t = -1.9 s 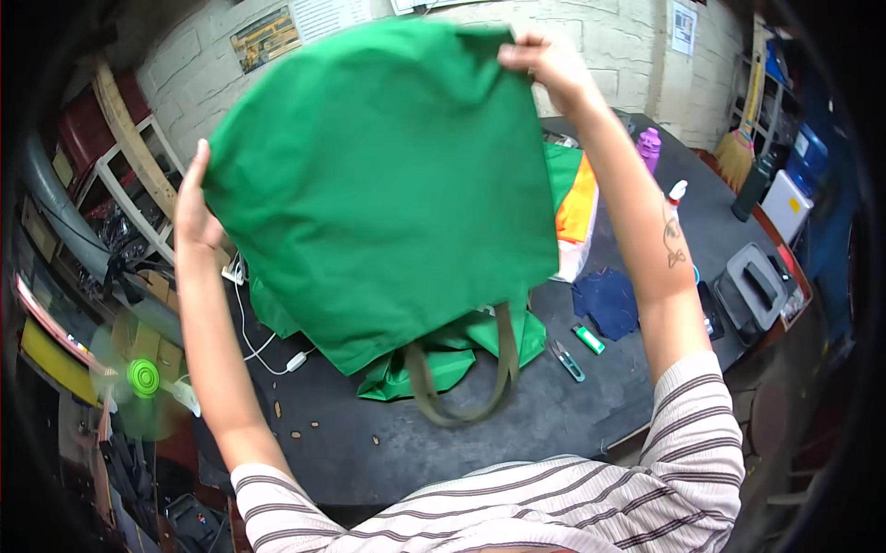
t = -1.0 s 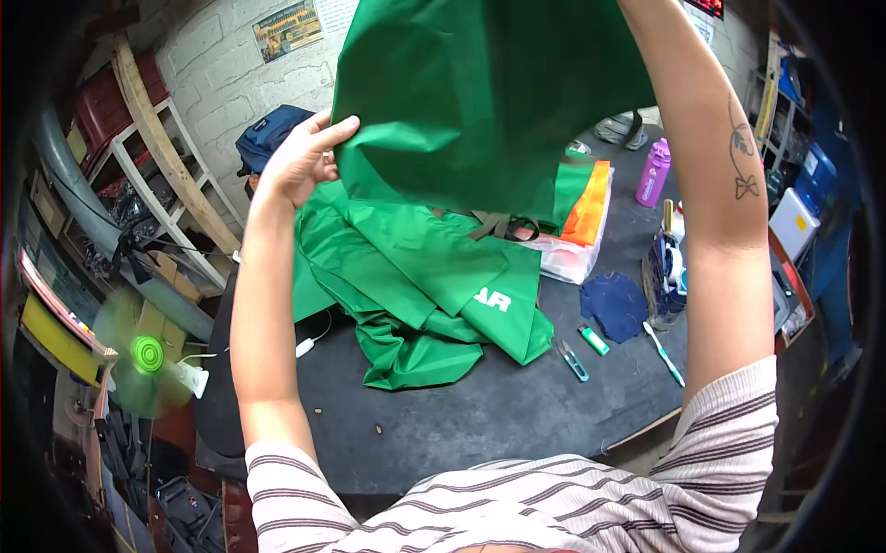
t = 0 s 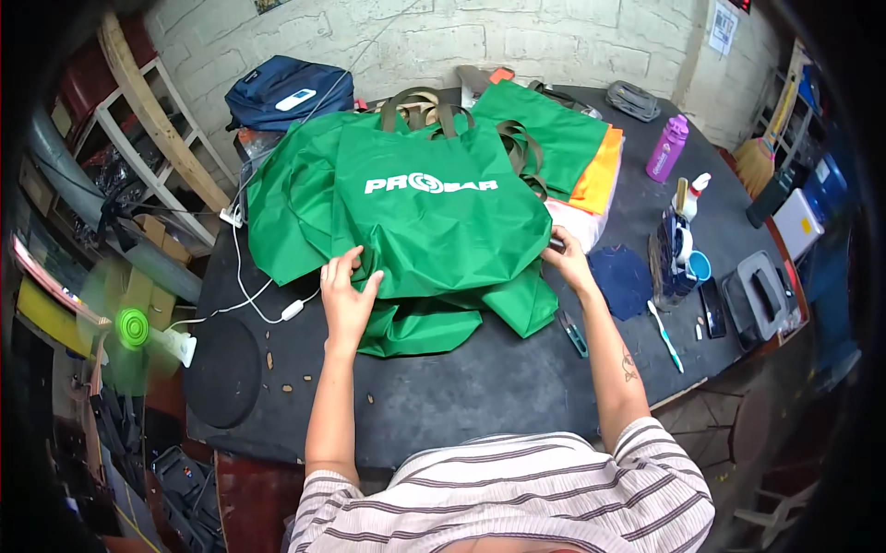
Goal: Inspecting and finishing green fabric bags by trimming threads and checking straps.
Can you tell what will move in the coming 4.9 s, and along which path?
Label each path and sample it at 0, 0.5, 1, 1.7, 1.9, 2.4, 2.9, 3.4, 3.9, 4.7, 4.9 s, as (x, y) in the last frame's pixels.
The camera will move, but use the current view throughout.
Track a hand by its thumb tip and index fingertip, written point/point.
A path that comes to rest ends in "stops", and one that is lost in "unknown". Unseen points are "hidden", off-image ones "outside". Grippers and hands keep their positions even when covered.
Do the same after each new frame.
green tote bag with white logo: (436, 207) (435, 218) (435, 215) (438, 222) (438, 226) (444, 233) (454, 240) (467, 235) (471, 147) (462, 145) (437, 72)
left hand: (377, 277)/(361, 250) (362, 271)/(358, 254) (325, 277)/(322, 244) (328, 291)/(323, 291) (335, 300)/(319, 281) (340, 301)/(330, 277) (340, 308)/(332, 298) (371, 289)/(357, 274) (429, 343)/(433, 336) (284, 58)/(285, 64) (219, 13)/(229, 6)
right hand: (542, 254)/(538, 235) (550, 245)/(550, 238) (564, 239)/(566, 241) (576, 245)/(575, 246) (577, 252)/(578, 251) (566, 275)/(565, 248) (586, 264)/(586, 260) (409, 304)/(371, 268) outside outside/(592, 4) outside

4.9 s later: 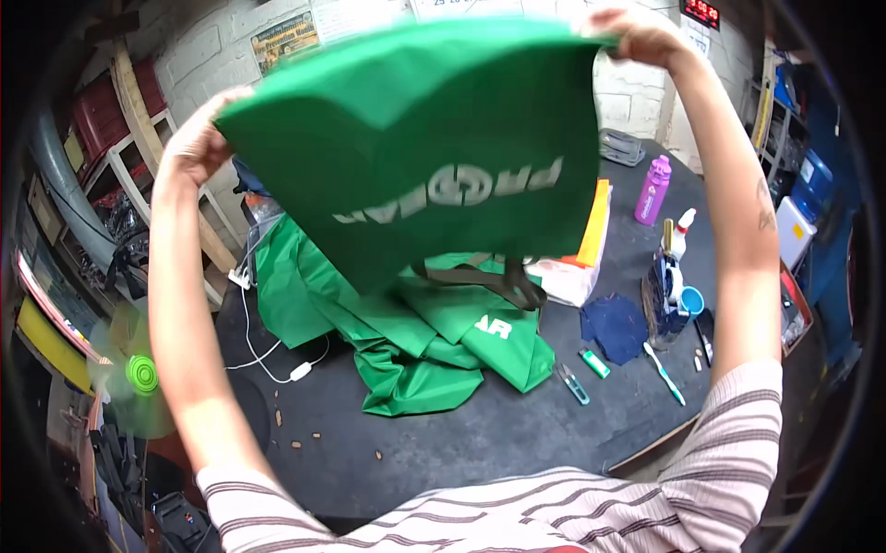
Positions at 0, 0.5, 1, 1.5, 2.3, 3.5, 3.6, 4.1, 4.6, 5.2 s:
green tote bag with white logo: (429, 152) (391, 109) (441, 270) (447, 296) (444, 316) (449, 324) (450, 323) (451, 320) (447, 322) (454, 325)
dark blue cloth: (613, 326) (613, 326) (613, 326) (613, 326) (613, 326) (607, 317) (606, 323) (626, 283) (466, 271) (483, 313)
left hand: (233, 88)/(240, 79) (209, 65)/(202, 47) (337, 354)/(334, 322) (337, 342)/(336, 340) (360, 373)/(359, 370) (496, 350)/(485, 319) unknown
right hand: (583, 23)/(572, 17) outside (569, 292)/(569, 240) (565, 304)/(562, 296) (566, 319)/(563, 324) (611, 325)/(620, 321) (613, 319)/(623, 316) (619, 280)/(634, 260) (450, 285)/(457, 262) (463, 322)/(466, 304)

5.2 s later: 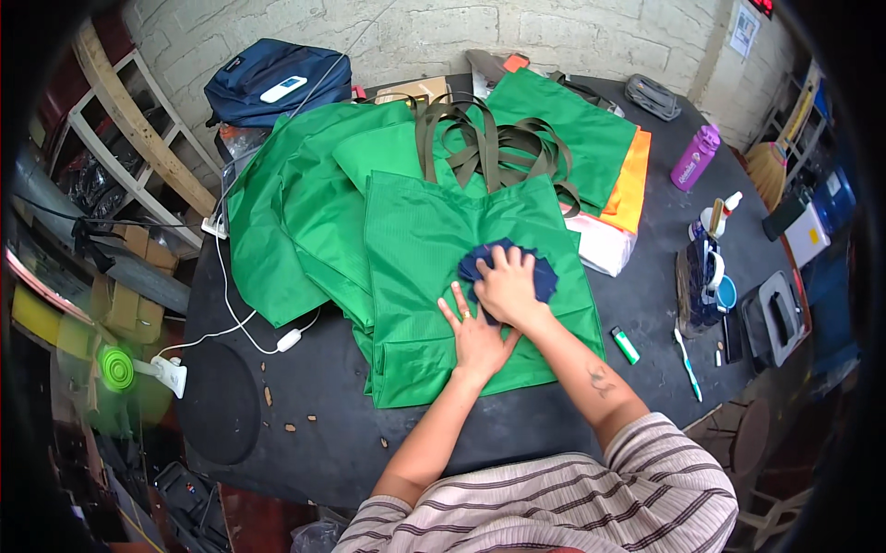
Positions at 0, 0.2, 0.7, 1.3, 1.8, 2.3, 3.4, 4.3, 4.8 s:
green tote bag with white logo: (471, 283) (472, 281) (477, 286) (491, 300) (494, 312) (573, 196) (569, 129) (584, 148) (584, 148)
dark blue cloth: (508, 274) (546, 292) (541, 261) (673, 311) (657, 314) stops
teal thread snips: (605, 374) (605, 374) (605, 374) (605, 374) (605, 374) (605, 374) (605, 374) (599, 364) (611, 331)
left hand: (519, 327)/(503, 296) (515, 332)/(506, 298) (523, 324)/(511, 290) (522, 320)/(508, 284) (384, 374)/(344, 349) (412, 354)/(415, 349) (497, 232)/(467, 232) (526, 306)/(528, 278) (510, 306)/(512, 278)
right hand: (483, 281)/(486, 259) (519, 295)/(525, 267) (519, 264)/(525, 238) (612, 292)/(630, 266) (501, 378)/(488, 348) (661, 90)/(636, 58) (523, 170)/(530, 147) (586, 376)/(601, 353) (605, 324)/(599, 324)

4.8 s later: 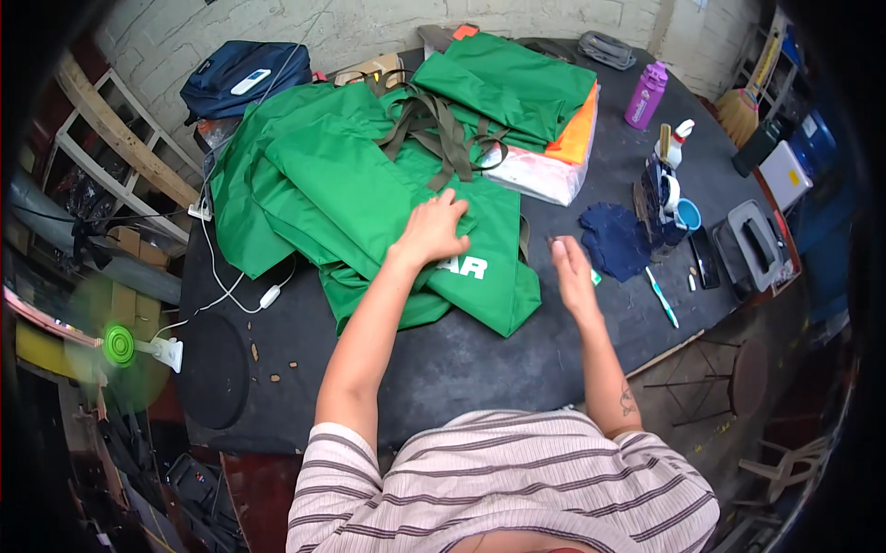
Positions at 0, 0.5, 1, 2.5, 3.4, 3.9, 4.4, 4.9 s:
green tote bag with white logo: (353, 187) (350, 191) (358, 190) (370, 201) stops
teal thread snips: (556, 246) (460, 205) (501, 210) (524, 252) stops
left hand: (460, 236)/(460, 212) (436, 225)/(434, 199) (425, 243)/(430, 227) (482, 267)/(478, 258) (504, 237)/(496, 237) stops
right hand: (556, 246)/(552, 249) (435, 219)/(437, 190) (468, 218)/(475, 201) (501, 254)/(505, 247) (516, 264)/(524, 255) (508, 261)/(518, 257) stops

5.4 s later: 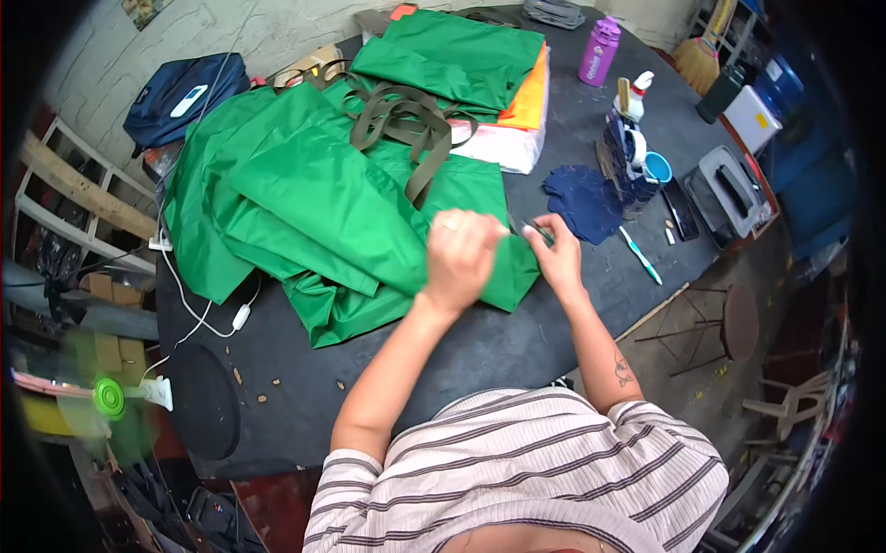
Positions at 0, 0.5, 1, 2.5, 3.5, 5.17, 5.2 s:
green tote bag with white logo: (339, 196) (339, 196) (326, 201) (320, 208) (337, 195) (353, 195) (354, 195)
teal thread snips: (536, 231) (554, 256) (569, 278) stops
green lighter: (551, 235) (547, 233) (481, 242) (470, 238) (479, 185) (499, 258) (499, 258)
left hand: (502, 236)/(495, 236) (533, 254)/(530, 232) (444, 200)/(456, 211) (418, 215)/(452, 219) (448, 229)/(456, 200) (466, 239)/(481, 228) (465, 239)/(481, 229)
right hand: (526, 234)/(537, 227) (551, 237)/(557, 221) (468, 237)/(479, 234) (456, 248)/(464, 228) (482, 192)/(480, 179) (486, 257)/(500, 248) (487, 256)/(501, 248)

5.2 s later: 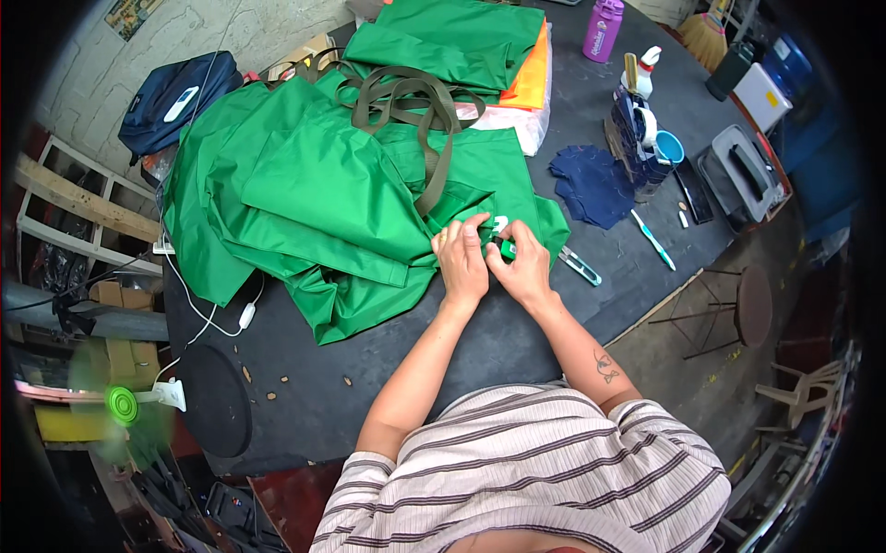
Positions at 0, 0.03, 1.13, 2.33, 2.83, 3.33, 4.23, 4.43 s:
green tote bag with white logo: (346, 191) (347, 191) (346, 186) (347, 183) (341, 185) (349, 184) (326, 255) (327, 246)
green lighter: (504, 247) (504, 248) (501, 251) (507, 219) (473, 169) (455, 140) (369, 174) hidden
left hand: (468, 229)/(485, 216) (467, 228)/(485, 217) (464, 230)/(480, 220) (478, 236)/(476, 197) (423, 189)/(415, 193) (202, 310)/(229, 292) (215, 337)/(210, 327) (269, 280)/(300, 241)
right hand: (491, 245)/(506, 236) (492, 245)/(507, 236) (490, 247)/(500, 232) (499, 218)/(516, 205) (451, 193)/(472, 172) (436, 161)/(446, 152) (395, 171)/(362, 150) (412, 151)/(391, 142)

